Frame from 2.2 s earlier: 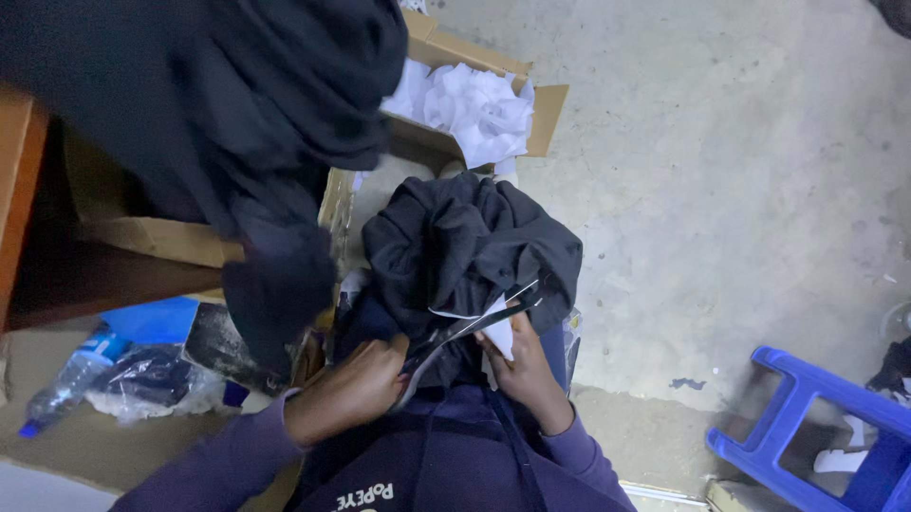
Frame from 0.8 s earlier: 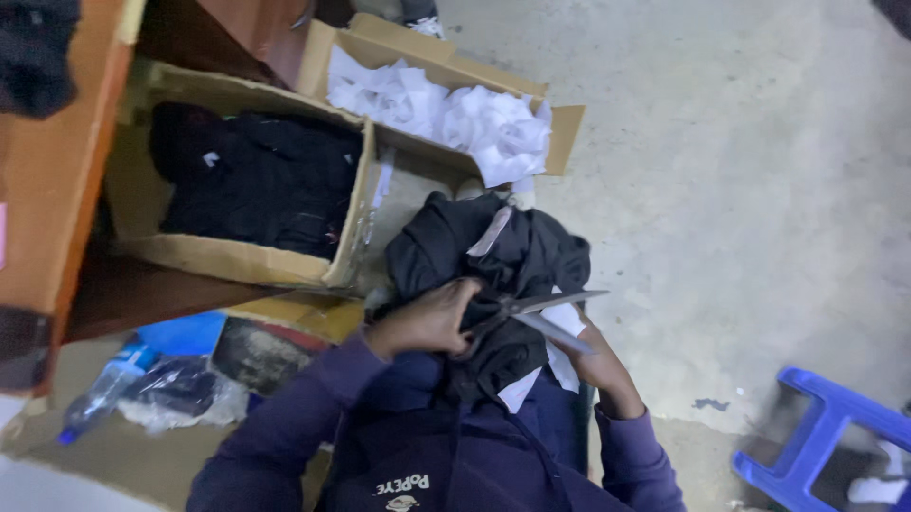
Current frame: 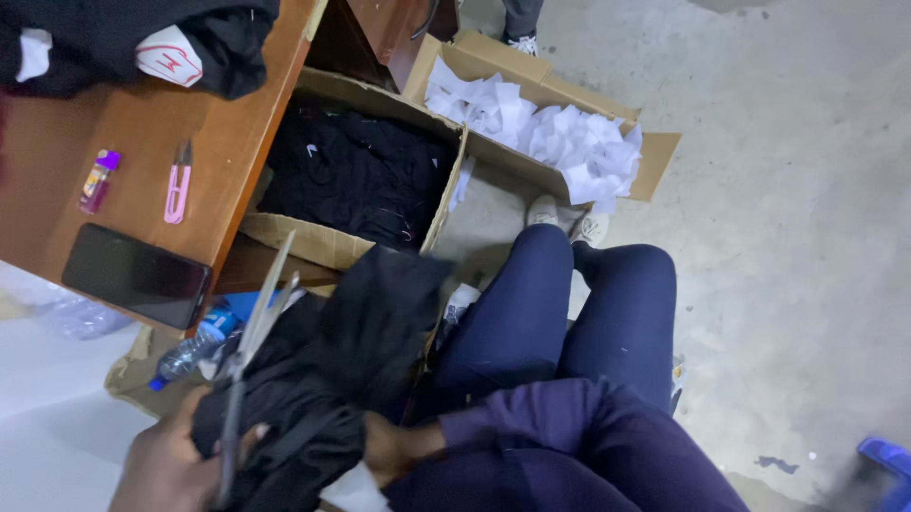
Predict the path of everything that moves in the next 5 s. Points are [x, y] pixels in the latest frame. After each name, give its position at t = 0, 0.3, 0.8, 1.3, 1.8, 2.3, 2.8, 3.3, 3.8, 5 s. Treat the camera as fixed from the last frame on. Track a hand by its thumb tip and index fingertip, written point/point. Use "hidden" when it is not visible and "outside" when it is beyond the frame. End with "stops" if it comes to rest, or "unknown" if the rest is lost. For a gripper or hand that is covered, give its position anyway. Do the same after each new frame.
large scissors: [236, 370] [298, 319] [475, 316] [437, 293] [255, 221] [152, 157] [112, 198] stops
black garment with white backing: [320, 377] [329, 368] [363, 343] stops
white backing scrap: [356, 491] [368, 399] [561, 166] hidden hidden hidden hidden hidden hidden hidden
pink thread snips: [178, 188] [178, 188] [178, 188] [178, 188] [178, 188] [178, 188] [312, 183] hidden hidden [528, 335]
black shirt with red embroidered logo: hidden hidden hidden hidden hidden hidden hidden [394, 213] [394, 193] [560, 276]
left hand: [266, 431]/[239, 396] [290, 365]/[271, 349] [501, 307]/[498, 304] [442, 289]/[430, 272] [256, 253]/[221, 257] [131, 199]/[110, 187] [310, 215]/[312, 219] [418, 217]/[422, 223] [417, 200]/[419, 207] [566, 349]/[558, 314]
right hand: [359, 439]/[349, 444] [337, 387]/[331, 379] [564, 137]/[564, 145] [517, 148]/[531, 102] [525, 211]/[526, 208] [553, 226]/[554, 219] [524, 239]/[533, 227] [502, 260]/[504, 263] [504, 259]/[505, 262] [666, 286]/[674, 277]

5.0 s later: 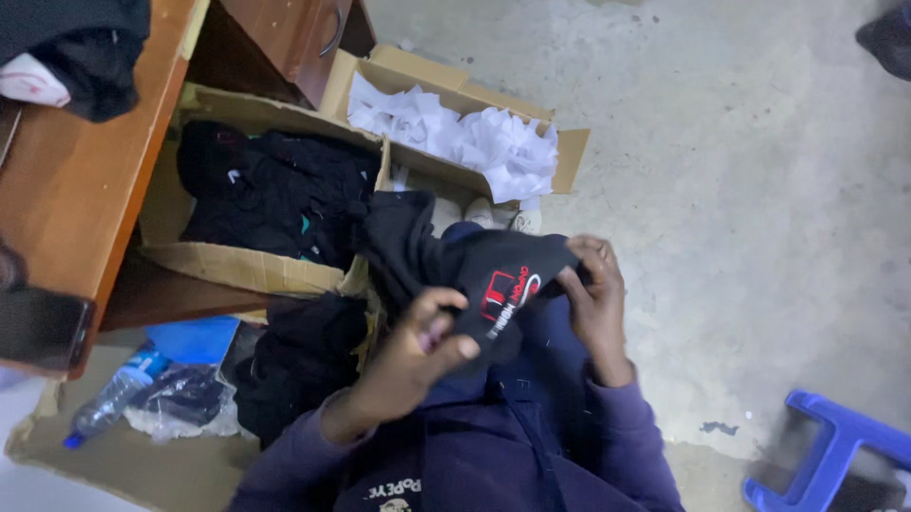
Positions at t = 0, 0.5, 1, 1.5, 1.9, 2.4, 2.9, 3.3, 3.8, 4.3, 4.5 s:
pink thread snips: [431, 337] [426, 345] [452, 320] [478, 296] [478, 299] [478, 296] [482, 294] [486, 307] [484, 309] [482, 306] [485, 300]
black shirt with red embroidered logo: [463, 277] [450, 309] [458, 313] stops
left hand: [471, 345]/[464, 314] [453, 343]/[441, 326] [439, 324]/[438, 309] [479, 315]/[483, 284] [478, 317]/[482, 295] [476, 309]/[480, 299] [481, 308]/[485, 292] [485, 326]/[492, 308] [482, 326]/[488, 314] [478, 319]/[486, 308] [482, 316]/[489, 300]
right hand: [559, 275]/[567, 265] [533, 308]/[502, 326] [535, 314]/[511, 296] [537, 305]/[516, 299] [537, 306]/[518, 301] [534, 306]/[517, 293] [531, 309]/[514, 295] [538, 299]/[520, 293] [535, 300]/[516, 295] [530, 306]/[519, 292] [525, 313]/[521, 293]

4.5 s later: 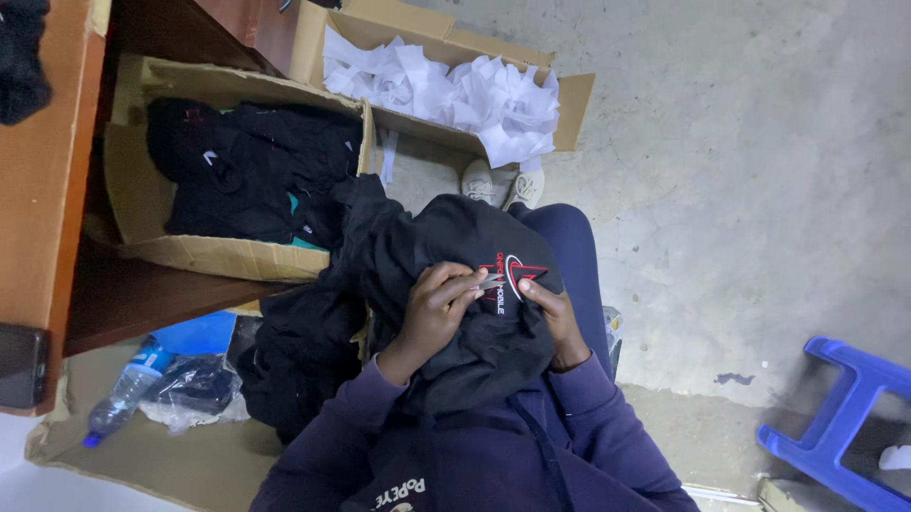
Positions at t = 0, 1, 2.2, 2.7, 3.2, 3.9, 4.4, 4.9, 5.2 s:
pink thread snips: [483, 283] [476, 327] [487, 333] [487, 327] [484, 328] [480, 324] [476, 317] [485, 325] [495, 338]
left hand: [481, 298]/[488, 281] [479, 346]/[492, 335] [490, 349]/[489, 328] [492, 344]/[488, 321] [488, 346]/[487, 324] [487, 339]/[486, 319] [479, 333]/[477, 316] [489, 343]/[492, 325] [495, 360]/[498, 342]
right hand: [528, 289]/[523, 266] [547, 348]/[539, 309] [552, 333]/[538, 310] [553, 328]/[531, 315] [551, 328]/[528, 317] [546, 330]/[530, 311] [551, 330]/[527, 319] [547, 312]/[535, 308] [546, 308]/[537, 311]

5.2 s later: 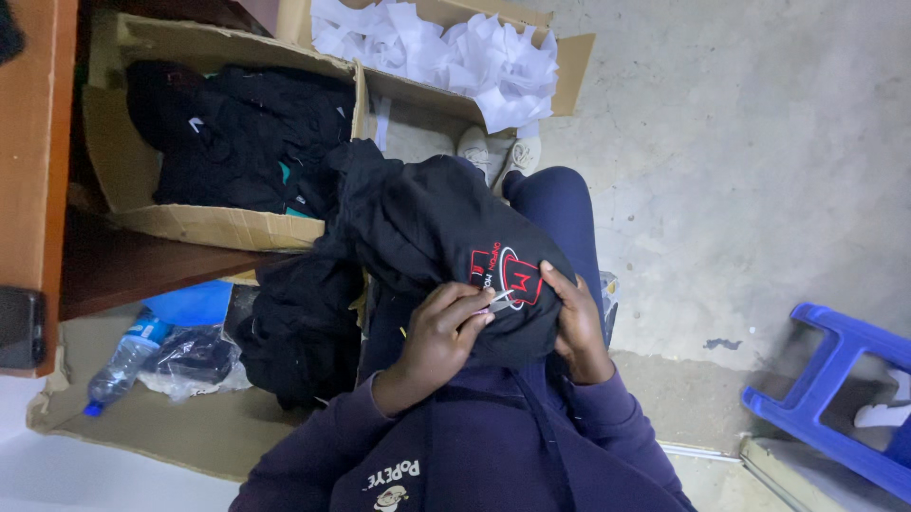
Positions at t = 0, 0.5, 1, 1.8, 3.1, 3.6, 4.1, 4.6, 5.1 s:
black shirt with red embroidered logo: [453, 249] [453, 248] [450, 248] [451, 249] [449, 217] [455, 221] [451, 230] [537, 245] hidden
black shirt with red embroidered logo: hidden hidden hidden hidden [265, 145] [252, 126] [247, 190] [380, 208] [482, 231]
left hand: [494, 320]/[497, 302] [497, 319]/[499, 300] [495, 321]/[497, 304] [491, 312]/[494, 295] [353, 157]/[347, 152] [302, 114]/[302, 116] [348, 224]/[352, 212] [452, 310]/[488, 274] [453, 238]/[468, 231]
right hand: [545, 270]/[535, 273] [551, 274]/[541, 277] [549, 270]/[540, 271] [541, 274]/[530, 272] [585, 186]/[583, 189] [600, 199]/[597, 202] [550, 220]/[544, 223] [468, 297]/[433, 239] [601, 270]/[562, 245]

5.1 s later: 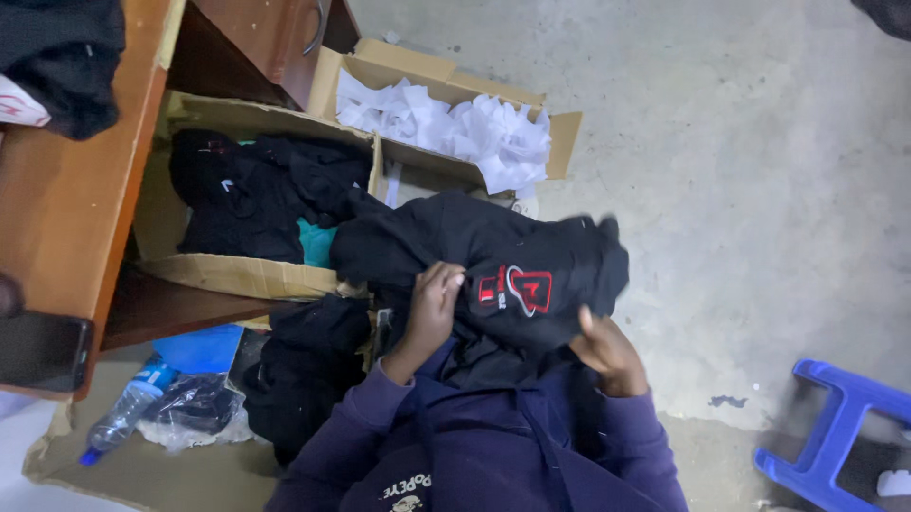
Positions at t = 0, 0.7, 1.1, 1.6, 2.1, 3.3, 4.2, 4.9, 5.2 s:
left hand: [458, 282]/[472, 277] [500, 299]/[491, 257] [494, 300]/[498, 270] [493, 297]/[501, 277] [493, 297]/[497, 283] [495, 299]/[499, 281] [494, 311]/[500, 300] [497, 293]/[502, 286] [506, 298]/[507, 278]
right hand: [593, 315]/[557, 292] [567, 293]/[541, 292] [565, 305]/[539, 295] [567, 305]/[541, 294] [569, 304]/[541, 294] [565, 304]/[537, 294] [566, 302]/[538, 292] [559, 306]/[534, 297] [550, 315]/[529, 304]

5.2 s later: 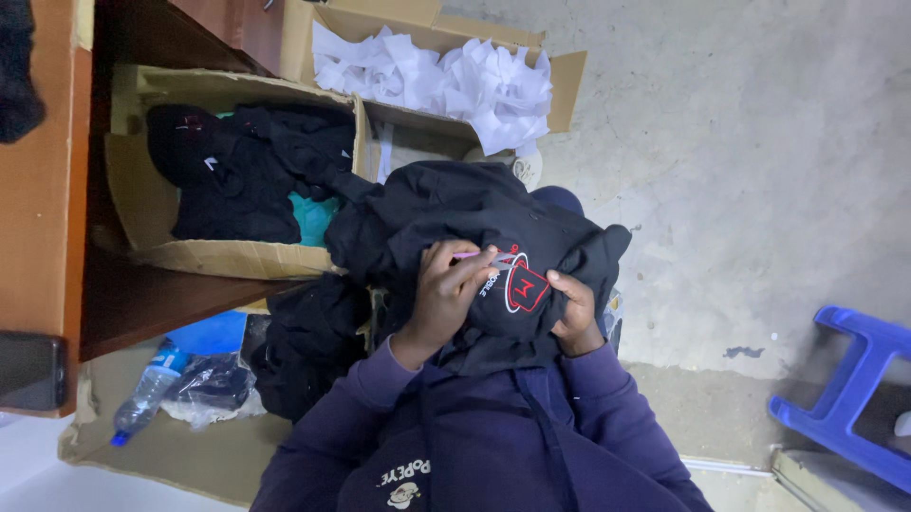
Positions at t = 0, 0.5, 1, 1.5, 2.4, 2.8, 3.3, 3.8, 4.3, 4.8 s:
pink thread snips: [485, 259] [490, 264] [486, 254] [493, 264] [486, 289] [491, 290] [484, 287] [489, 281] [502, 330] hidden
left hand: [496, 279]/[496, 257] [501, 284]/[501, 264] [498, 271]/[496, 251] [494, 282]/[495, 263] [492, 309]/[494, 290] [499, 312]/[501, 292] [489, 302]/[491, 285] [487, 292]/[490, 277] [531, 344]/[545, 355] [420, 230]/[414, 235]
right hand: [550, 284]/[528, 274] [548, 284]/[526, 269] [546, 286]/[526, 270] [549, 272]/[526, 264] [549, 265]/[527, 260] [548, 267]/[527, 262] [547, 268]/[524, 263] [548, 268]/[525, 264] [548, 269]/[529, 270] [569, 289]/[561, 272]

